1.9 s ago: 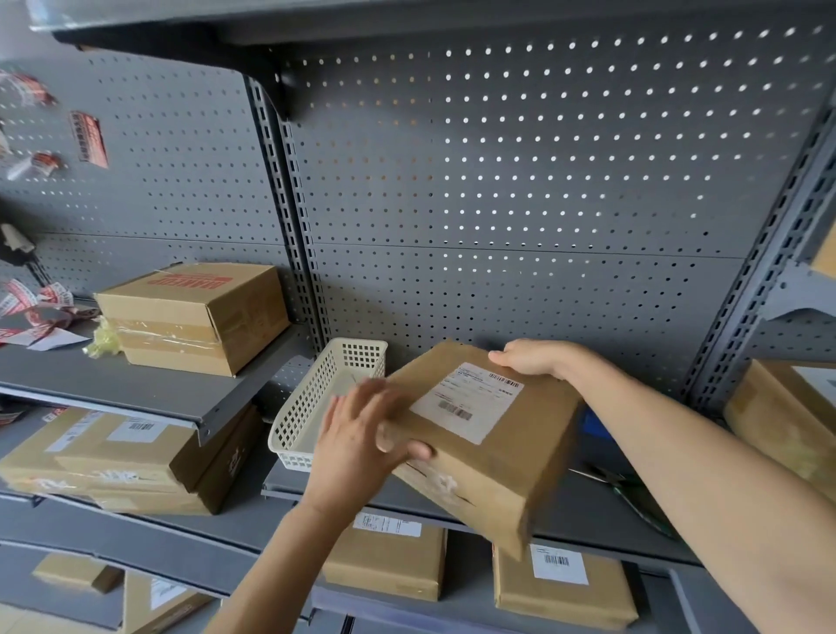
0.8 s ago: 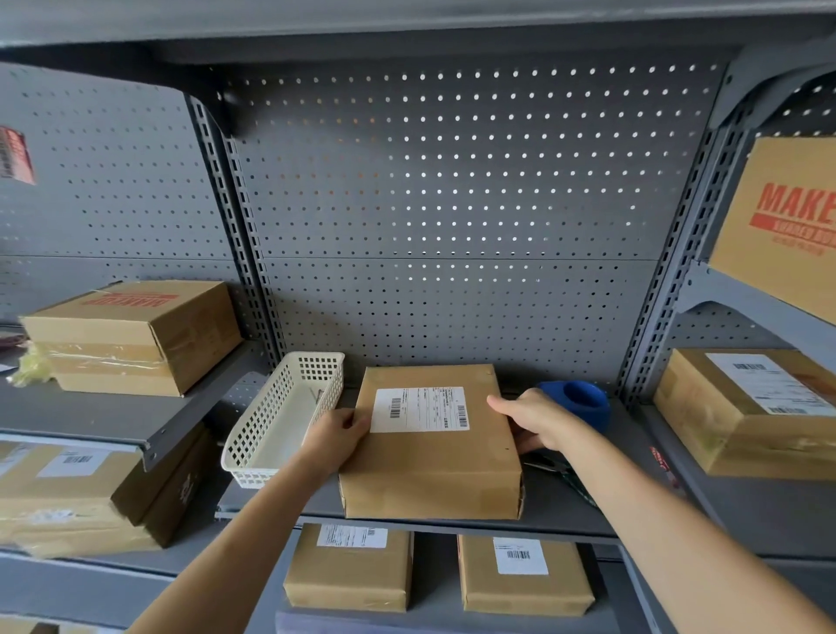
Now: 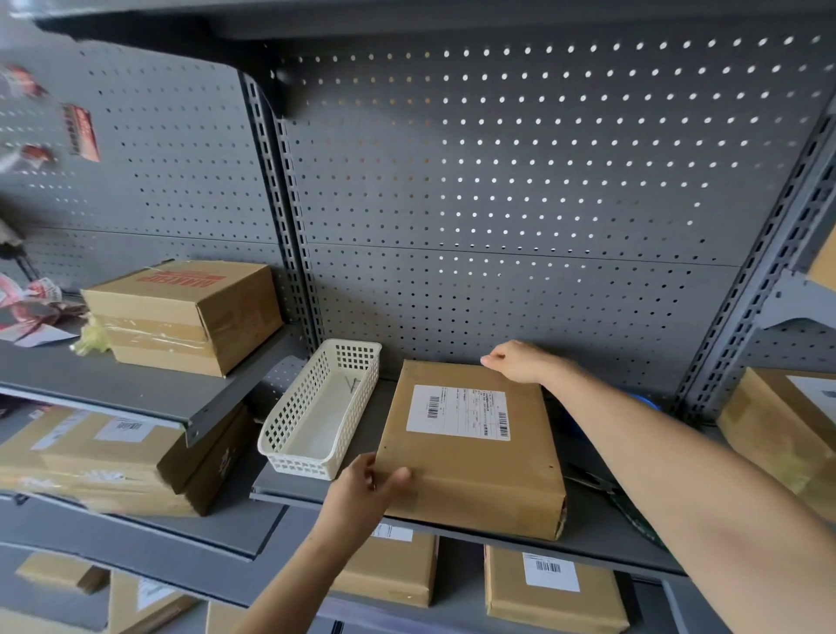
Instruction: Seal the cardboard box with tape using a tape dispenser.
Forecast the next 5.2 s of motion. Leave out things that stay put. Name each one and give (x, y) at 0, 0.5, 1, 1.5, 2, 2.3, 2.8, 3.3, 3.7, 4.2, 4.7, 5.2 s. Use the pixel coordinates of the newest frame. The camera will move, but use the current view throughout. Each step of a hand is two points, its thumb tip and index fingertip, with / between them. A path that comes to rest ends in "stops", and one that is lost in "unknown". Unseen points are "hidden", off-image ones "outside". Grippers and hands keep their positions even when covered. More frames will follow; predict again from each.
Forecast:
flat cardboard box with white label: (470, 447) (460, 440) (486, 412) (489, 420) (468, 428) stops
blue tape dispenser: (627, 408) (627, 408) (627, 408) (627, 408) (627, 408) (627, 408) (627, 408) (615, 425) (618, 421) (625, 370) (582, 375) (570, 351)
left hand: (409, 472)/(387, 461) (385, 444)/(378, 462) (383, 367)/(393, 383) (397, 349)/(402, 364) (407, 373)/(409, 375) (408, 385)/(408, 386) (407, 383)/(407, 384) (407, 382)/(406, 381) (407, 380)/(405, 380) (419, 368)/(418, 363) (513, 369)/(505, 351) (507, 347)/(507, 352)
right hand: (482, 357)/(491, 367) (489, 359)/(503, 382) (545, 355)/(548, 380) (557, 382)/(571, 418) (536, 406)/(562, 443) (535, 422)/(563, 454) (549, 412)/(568, 446) (581, 427)/(626, 410) (587, 433)/(622, 404) (587, 383)/(628, 365) (539, 392)/(567, 357) (535, 392)/(566, 357)

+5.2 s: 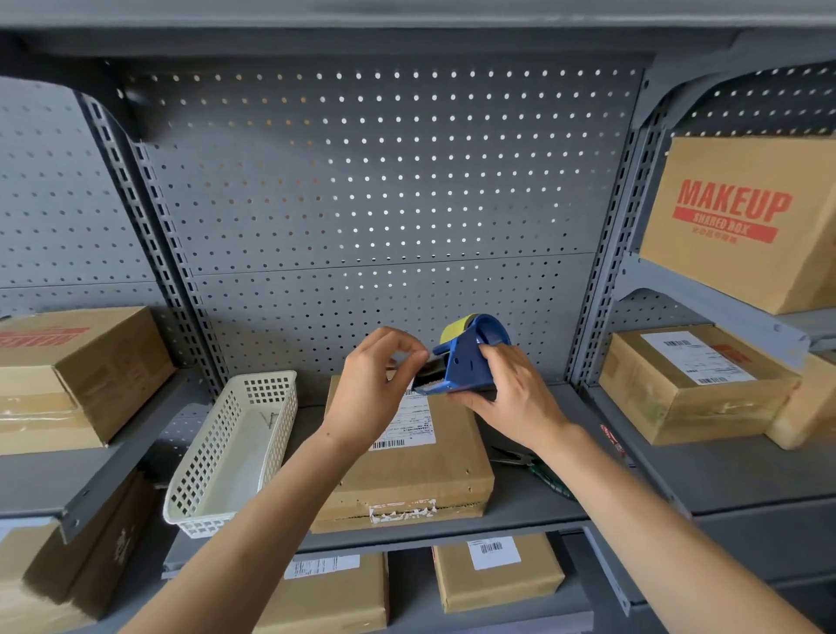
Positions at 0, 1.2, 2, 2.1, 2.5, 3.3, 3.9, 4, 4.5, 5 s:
blue tape dispenser: (466, 357) (430, 515) (412, 538) (424, 541) (446, 565) (459, 573) (449, 573) (447, 572) (442, 566) (443, 553)
left hand: (421, 353)/(421, 358) (489, 441)/(483, 445) (478, 440)/(474, 450) (478, 434)/(472, 444) (478, 431)/(472, 438) (476, 441)/(475, 447) (475, 446)/(472, 453) (475, 445)/(472, 452) (473, 443)/(470, 450) (472, 451)/(467, 451)
right hand: (452, 390)/(474, 352) (484, 519)/(514, 536) (480, 533)/(503, 586) (484, 538)/(511, 595) (494, 560)/(513, 614) (499, 561)/(513, 615) (493, 559)/(509, 619) (492, 560)/(507, 618) (489, 554)/(502, 613) (486, 544)/(505, 606)

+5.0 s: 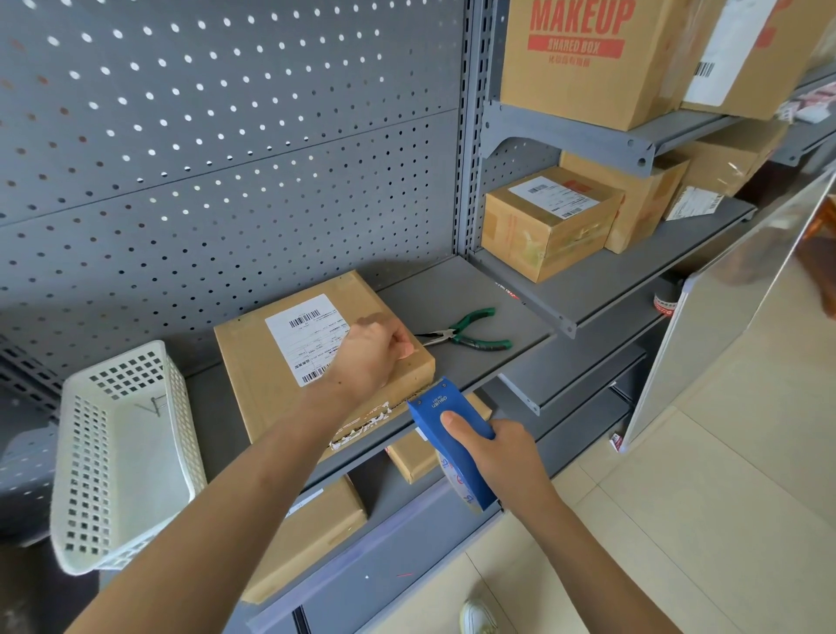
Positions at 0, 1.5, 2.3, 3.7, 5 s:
blue tape dispenser: (453, 438) (448, 432) (450, 424) (462, 416) (345, 449)
left hand: (404, 344)/(400, 346) (410, 342)/(408, 345) (410, 342)/(408, 344) (392, 336)/(411, 336) (301, 398)/(297, 394)
right hand: (447, 415)/(477, 453) (435, 402)/(474, 437) (434, 397)/(481, 430) (456, 404)/(494, 439) (335, 481)/(375, 466)

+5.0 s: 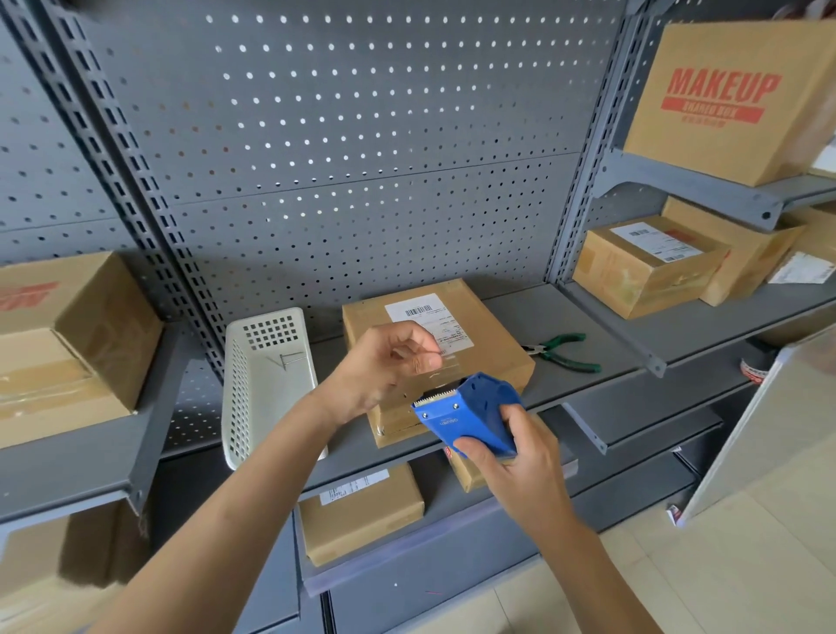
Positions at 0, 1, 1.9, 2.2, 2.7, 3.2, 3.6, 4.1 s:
blue tape dispenser: (469, 413) (439, 438) (448, 483) (447, 482) (447, 486) (443, 485) (437, 482) (433, 477)
left hand: (440, 363)/(436, 359) (409, 370)/(407, 373) (402, 371)/(395, 372) (405, 374)/(399, 373) (403, 378)/(401, 376) stops
right hand: (460, 436)/(491, 434) (431, 443)/(446, 463) (443, 473)/(468, 516) (442, 466)/(463, 509) (443, 468)/(459, 509) (439, 464)/(455, 506) (431, 460)/(453, 501) (426, 456)/(452, 498)

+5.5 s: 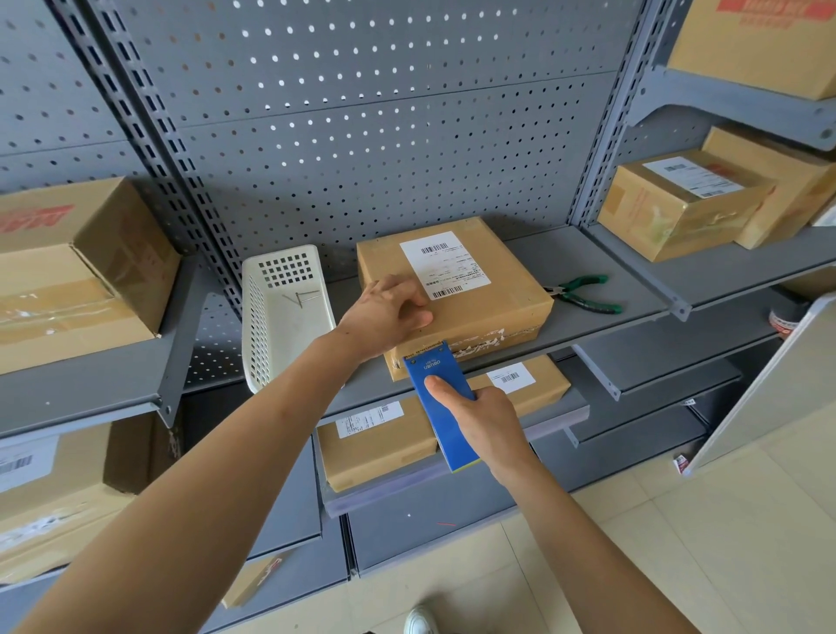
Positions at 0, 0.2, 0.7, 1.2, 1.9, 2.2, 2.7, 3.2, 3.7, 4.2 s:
blue tape dispenser: (443, 400) (443, 400) (444, 397) (452, 391) (469, 401) (475, 384) (502, 335) (527, 238) (535, 200) (545, 225)
left hand: (427, 316)/(423, 305) (427, 316)/(423, 305) (428, 318)/(422, 307) (428, 316)/(423, 306) (426, 312)/(423, 305) (417, 306)/(423, 303) (423, 296)/(421, 293) (414, 273)/(418, 272) (412, 270)/(419, 270) (415, 277)/(420, 271)
right hand: (430, 377)/(451, 414) (430, 378)/(455, 414) (430, 375)/(467, 414) (437, 376)/(477, 405) (455, 382)/(495, 414) (463, 366)/(508, 404) (488, 318)/(535, 355) (519, 228)/(559, 254) (532, 204)/(562, 212) (537, 240)/(561, 233)

